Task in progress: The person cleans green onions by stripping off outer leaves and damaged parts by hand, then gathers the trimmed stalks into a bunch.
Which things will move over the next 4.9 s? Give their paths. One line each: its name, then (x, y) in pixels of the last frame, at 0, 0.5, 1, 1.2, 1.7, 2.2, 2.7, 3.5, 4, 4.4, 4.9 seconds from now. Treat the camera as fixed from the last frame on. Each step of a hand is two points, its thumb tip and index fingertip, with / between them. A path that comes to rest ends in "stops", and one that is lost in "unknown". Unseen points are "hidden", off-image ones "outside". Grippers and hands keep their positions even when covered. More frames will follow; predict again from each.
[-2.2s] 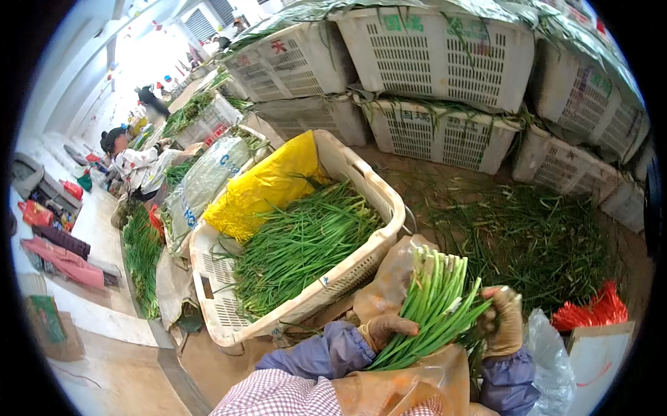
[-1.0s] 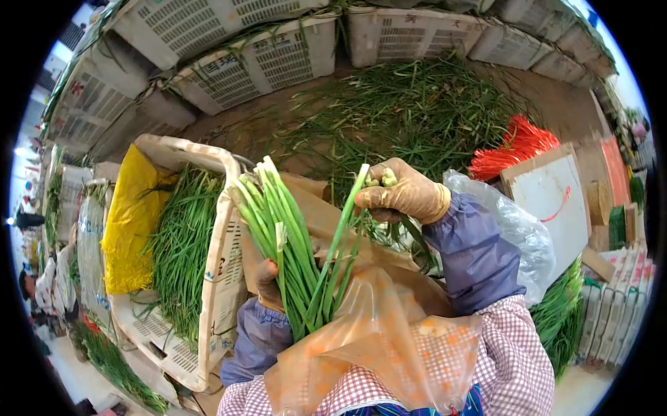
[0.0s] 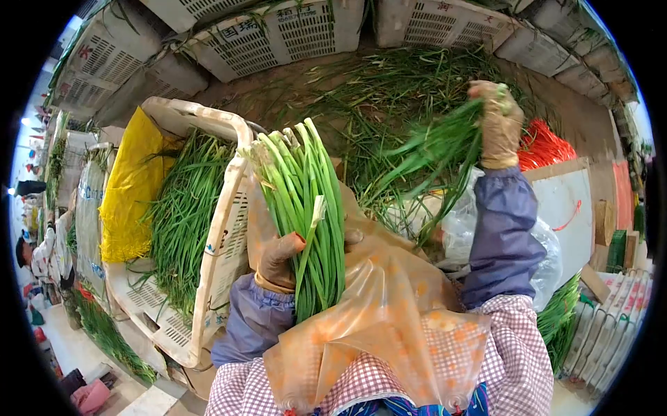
bunch of untrimmed green onions: (307, 218) (310, 213) (335, 218) (322, 217) (329, 214) (324, 208) (313, 205) (311, 213) (316, 209) stops
bunch of trimmed green onions: (450, 140) (419, 189) (418, 178) (421, 180) (402, 181) (446, 148) (436, 132) (415, 197) (453, 172) (430, 148) (458, 173)
left hand: (295, 240)/(329, 201) (302, 237)/(329, 207) (327, 254)/(347, 214) (310, 242)/(333, 209) (327, 243)/(331, 199) (326, 239)/(347, 203) (304, 232)/(342, 186) (298, 239)/(333, 196) (313, 236)/(332, 196) stops
right hand: (475, 86)/(463, 92) (409, 147)/(410, 149) (372, 136)/(372, 136) (391, 134)/(389, 134) (363, 132)/(369, 134) (399, 98)/(401, 90) (456, 64)/(456, 62) (382, 165)/(384, 170) (431, 114)/(429, 107) (389, 166)/(389, 160) (441, 121)/(443, 112)

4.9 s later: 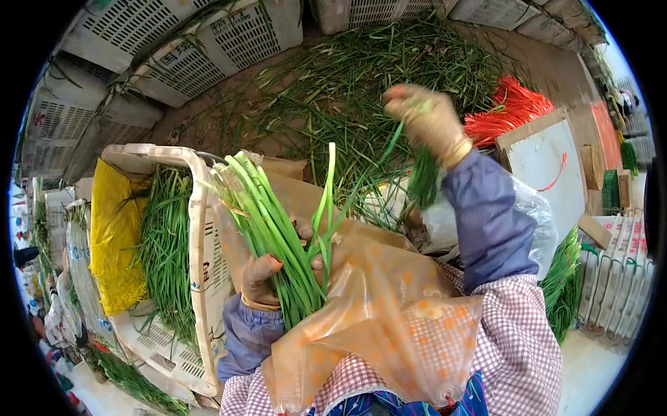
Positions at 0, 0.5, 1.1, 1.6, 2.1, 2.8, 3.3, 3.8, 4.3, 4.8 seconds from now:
bunch of untrimmed green onions: (274, 234) (277, 241) (286, 242) (298, 240) (288, 241) (290, 238) (291, 238) (279, 242) stops
bunch of trimmed green onions: (424, 158) (412, 125) (347, 193) (357, 204) (368, 212) (366, 194) (358, 209) (404, 134) (347, 221) (428, 115)
left hand: (275, 264)/(290, 215) (267, 263)/(301, 212) (267, 260)/(314, 223) (274, 253)/(325, 217) (262, 254)/(315, 222) (271, 256)/(303, 211) (285, 258)/(311, 217) (265, 265)/(298, 216) (266, 265)/(301, 215) (263, 267)/(299, 227)
right hand: (393, 106)/(395, 94) (411, 62)/(408, 54) (300, 144)/(300, 138) (304, 167)/(301, 167) (319, 175)/(308, 173) (352, 124)/(342, 131) (298, 181)/(301, 170) (425, 42)/(423, 39) (296, 215)/(297, 201) (344, 150)/(340, 131)

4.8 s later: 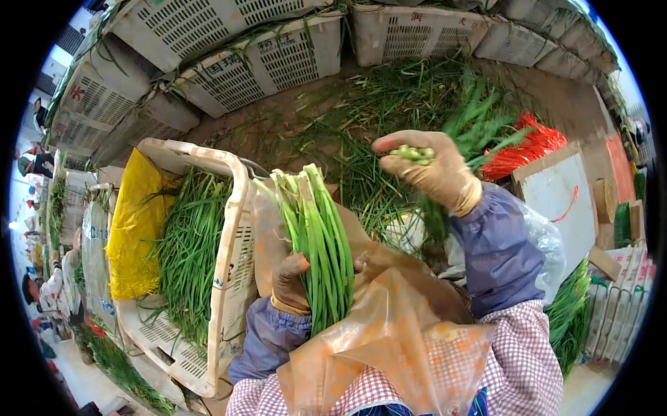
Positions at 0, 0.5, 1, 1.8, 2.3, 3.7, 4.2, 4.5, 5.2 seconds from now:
bunch of untrimmed green onions: (320, 244) (318, 250) (321, 250) (332, 244) (326, 244) (324, 247) (365, 228) (372, 237) (347, 242)
bunch of trimmed green onions: (453, 144) (405, 221) (409, 219) (430, 158) (447, 193) (536, 136) (572, 230) (571, 231) (565, 233)
left hand: (302, 262)/(337, 232) (297, 263)/(322, 221) (298, 262)/(335, 227) (317, 265)/(347, 237) (306, 264)/(339, 224) (311, 257)/(330, 223) (352, 245)/(373, 223) (362, 245)/(381, 226) (360, 255)/(362, 229)
right hand: (383, 168)/(380, 153) (366, 192)/(360, 185) (364, 186)/(368, 176) (373, 186)/(368, 178) (417, 143)/(411, 138) (579, 75)/(571, 71) (583, 180)/(591, 170) (516, 158)/(517, 136) (419, 177)/(421, 173)

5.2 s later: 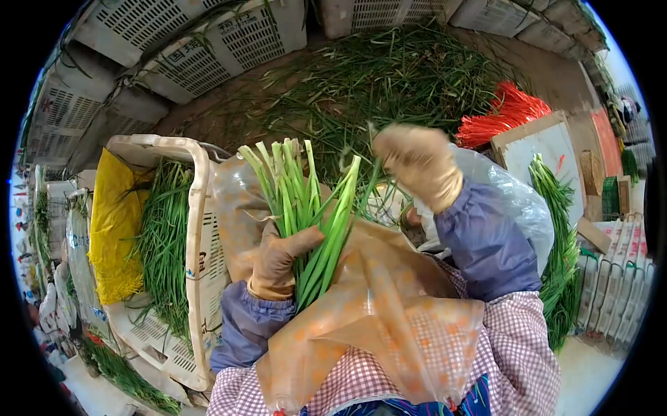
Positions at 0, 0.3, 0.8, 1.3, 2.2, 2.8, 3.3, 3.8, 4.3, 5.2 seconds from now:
bunch of untrimmed green onions: (303, 220) (312, 220) (309, 215) (310, 218) (283, 221) (289, 220) (297, 219) (301, 220) (301, 220) (286, 225)
bunch of trimmed green onions: hidden hidden hidden hidden (360, 192) (406, 142) (349, 200) (386, 170) (423, 134) (377, 196)
left hand: (317, 234)/(321, 205) (329, 235)/(327, 208) (329, 238)/(327, 206) (325, 238)/(325, 211) (297, 228)/(303, 213) (313, 240)/(314, 218) (300, 222)/(321, 207) (305, 227)/(311, 213) (301, 229)/(313, 214) (308, 227)/(307, 217)
right hand: (380, 144)/(384, 139) (363, 158)/(362, 131) (352, 143)/(354, 134) (390, 127)/(387, 117) (329, 165)/(330, 176) (449, 75)/(437, 80) (305, 181)/(308, 182) (350, 133)/(348, 129) (398, 82)/(396, 85) (345, 169)/(350, 170)

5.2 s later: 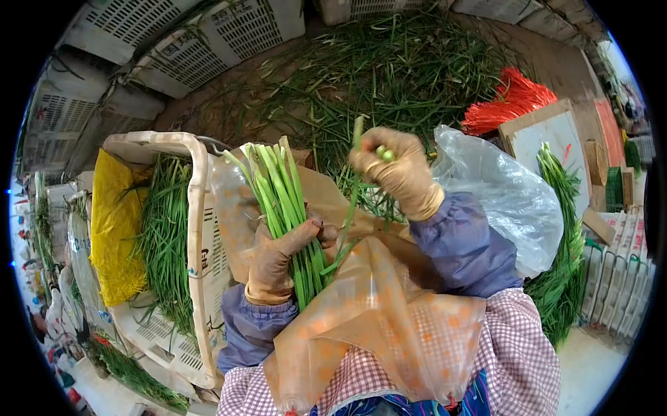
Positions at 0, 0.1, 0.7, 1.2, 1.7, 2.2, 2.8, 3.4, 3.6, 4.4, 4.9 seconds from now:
bunch of untrimmed green onions: (290, 220) (291, 219) (297, 216) (307, 214) (310, 215) (296, 221) (299, 220) (310, 218) (314, 218) (306, 215) (297, 214)
bunch of trimmed green onions: (386, 187) (397, 177) (378, 171) (370, 185) (368, 197) (399, 138) (374, 190) (372, 196) (373, 197) (459, 140) (436, 122)
left hand: (313, 223)/(312, 212) (309, 224)/(311, 211) (305, 223)/(317, 205) (313, 221)/(324, 204) (307, 219)/(319, 204) (303, 215)/(310, 205) (295, 210)/(310, 199) (319, 215)/(328, 199) (320, 213)/(330, 197) (321, 211)/(322, 202) (302, 204)/(306, 196)
right hand: (351, 159)/(356, 160) (368, 144)/(370, 143) (353, 123)/(351, 125) (347, 141)/(340, 143) (326, 169)/(321, 161) (464, 75)/(440, 79) (337, 161)/(336, 163) (348, 188)/(326, 184) (344, 198)/(329, 192) (454, 68)/(454, 57) (468, 54)/(455, 55)

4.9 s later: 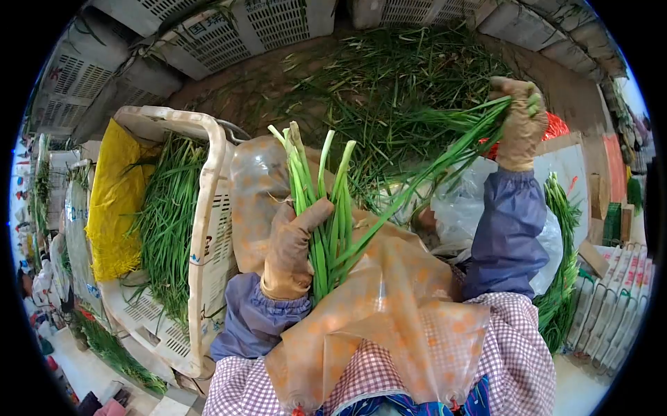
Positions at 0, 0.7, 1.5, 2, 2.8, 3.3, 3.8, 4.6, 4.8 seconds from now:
bunch of untrimmed green onions: (320, 212) (325, 213) (322, 213) (309, 212) (323, 204) (325, 197) (319, 206) (290, 200) (328, 192)
bunch of trimmed green onions: (464, 140) (442, 187) (394, 200) (419, 154) (410, 176) (444, 155) (382, 185) (428, 204) (419, 210)
left hand: (328, 202)/(331, 195) (328, 202)/(333, 197) (327, 198)/(332, 195) (323, 200)/(326, 194) (328, 202)/(343, 194) (325, 197)/(330, 182) (328, 199)/(324, 194) (299, 169)/(293, 163) (344, 181)/(338, 165)
right hand: (503, 82)/(490, 80) (400, 148)/(395, 140) (368, 253)/(365, 250) (456, 89)/(446, 90) (383, 123)/(378, 119) (412, 96)/(418, 79) (339, 166)/(339, 169) (395, 194)/(394, 191) (382, 199)/(377, 198)

